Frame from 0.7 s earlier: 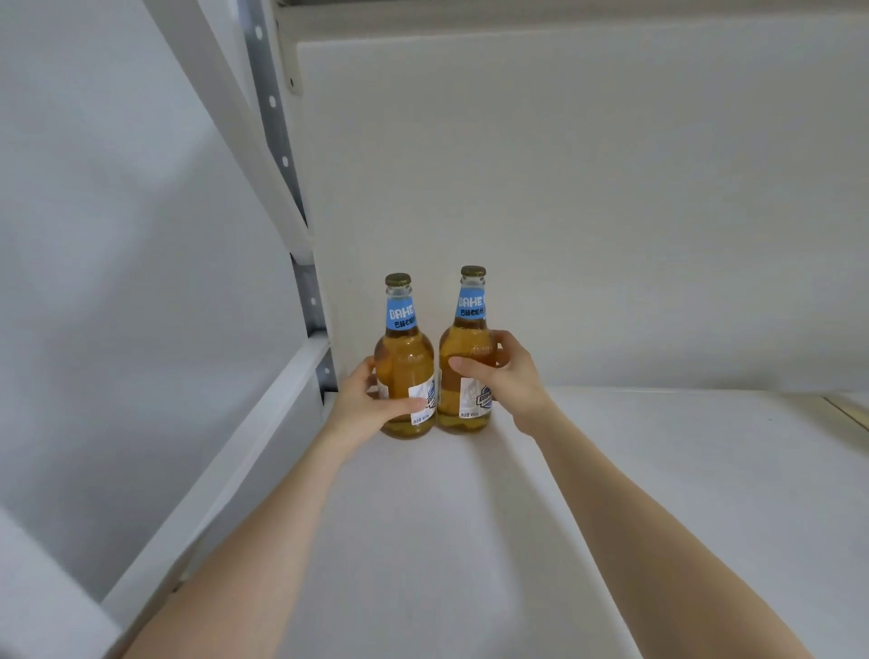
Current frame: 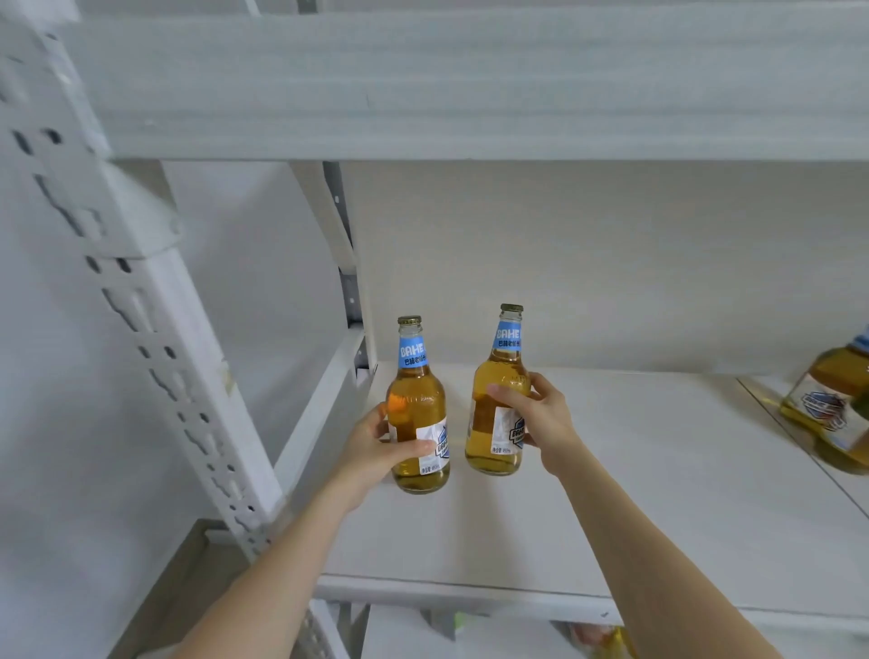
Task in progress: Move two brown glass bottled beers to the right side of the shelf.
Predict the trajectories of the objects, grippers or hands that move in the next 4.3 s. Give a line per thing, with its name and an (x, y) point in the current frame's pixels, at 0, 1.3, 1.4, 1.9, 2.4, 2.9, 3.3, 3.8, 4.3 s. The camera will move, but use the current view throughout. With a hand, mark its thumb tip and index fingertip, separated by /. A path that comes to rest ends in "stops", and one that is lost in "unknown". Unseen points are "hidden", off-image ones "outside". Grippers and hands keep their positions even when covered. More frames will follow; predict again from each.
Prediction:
amber beer bottle with blue neck label: (417, 419) outside outside outside outside outside outside outside outside
amber beer bottle with blue neck label: (500, 402) outside outside outside outside outside stops
left hand: (438, 446)/(417, 408) outside/(843, 518) outside outside outside/(864, 489) outside outside outside outside
right hand: (489, 384)/(507, 373) outside outside outside outside outside outside outside outside

